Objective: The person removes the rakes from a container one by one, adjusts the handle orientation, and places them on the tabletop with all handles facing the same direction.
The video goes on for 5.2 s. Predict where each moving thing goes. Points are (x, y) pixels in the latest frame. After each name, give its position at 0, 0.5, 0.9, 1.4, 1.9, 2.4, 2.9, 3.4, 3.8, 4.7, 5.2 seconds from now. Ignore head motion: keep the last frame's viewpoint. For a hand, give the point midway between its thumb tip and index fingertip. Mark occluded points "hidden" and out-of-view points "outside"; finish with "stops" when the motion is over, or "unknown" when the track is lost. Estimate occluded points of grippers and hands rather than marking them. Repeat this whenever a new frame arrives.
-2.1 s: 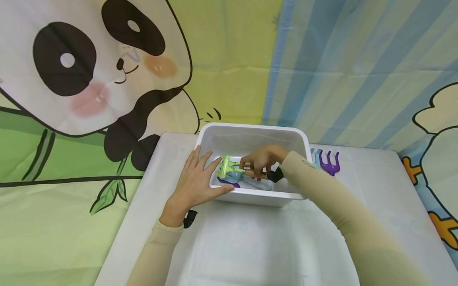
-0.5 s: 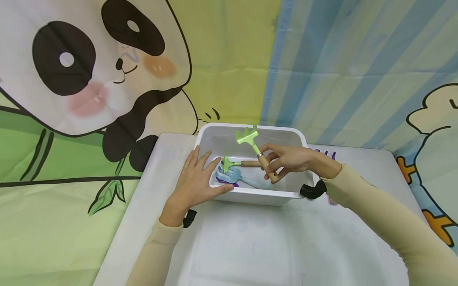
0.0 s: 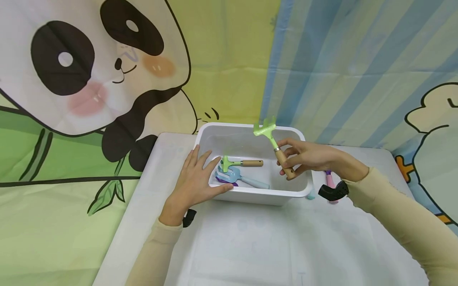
green rake with wooden handle: (276, 149) (309, 141) (338, 146) (352, 163) (353, 170) (352, 173) (351, 172) (350, 171) stops
right hand: (278, 157) (309, 150) (336, 153) (351, 166) (352, 174) (350, 179) (351, 177) (354, 176) (356, 169) (316, 135) (278, 136)

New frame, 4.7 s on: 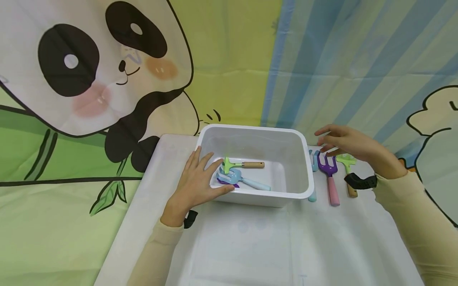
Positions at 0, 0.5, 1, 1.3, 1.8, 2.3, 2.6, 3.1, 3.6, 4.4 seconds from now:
right hand: (317, 137) (280, 138) (250, 147) (241, 152) (242, 167) (246, 180) (246, 183) (244, 185) (245, 184) (250, 178)

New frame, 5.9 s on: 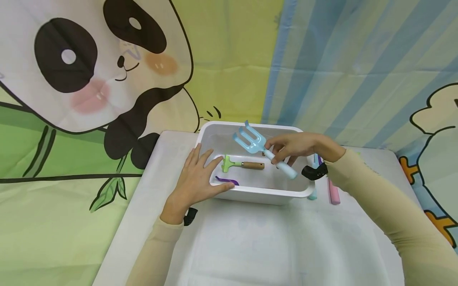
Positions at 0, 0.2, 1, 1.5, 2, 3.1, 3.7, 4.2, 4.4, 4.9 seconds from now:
light blue rake: (267, 153) (272, 151) (299, 147) (320, 151) (347, 158) (345, 192) (335, 207) (326, 222) (323, 225) (321, 232)
right hand: (268, 160) (272, 159) (299, 155) (322, 158) (348, 164) (346, 199) (331, 212) (325, 228) (322, 232) (319, 239)

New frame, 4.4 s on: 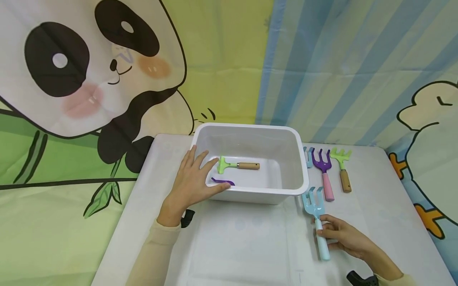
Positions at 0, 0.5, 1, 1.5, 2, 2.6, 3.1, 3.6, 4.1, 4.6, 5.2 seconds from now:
right hand: (317, 229) (314, 235) (317, 234) (318, 232) (326, 211) (308, 160) (257, 147) (233, 154) (232, 173) (237, 186) (239, 194)

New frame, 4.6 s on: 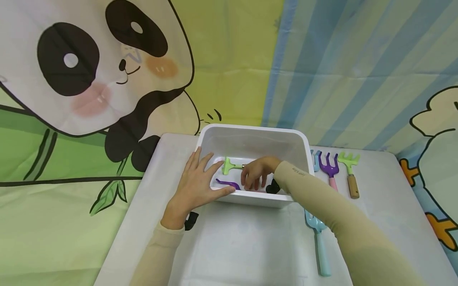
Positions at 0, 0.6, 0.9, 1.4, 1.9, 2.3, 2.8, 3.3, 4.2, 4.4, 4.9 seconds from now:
purple rake with pink handle: (238, 187) (238, 187) (240, 188) (241, 188) (242, 185) (247, 175) (257, 163) (263, 158) (301, 165) (314, 172) (336, 194)
right hand: (242, 188) (244, 197) (246, 198) (246, 195) (244, 189) (251, 179) (260, 167) (265, 162) (303, 171) (315, 178) (338, 201)

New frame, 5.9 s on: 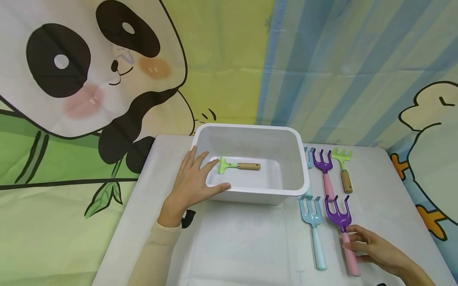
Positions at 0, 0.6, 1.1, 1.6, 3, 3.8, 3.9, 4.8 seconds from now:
right hand: (345, 240) (345, 240) (345, 237) (347, 237) (334, 169) (297, 153) (293, 151) (262, 144)

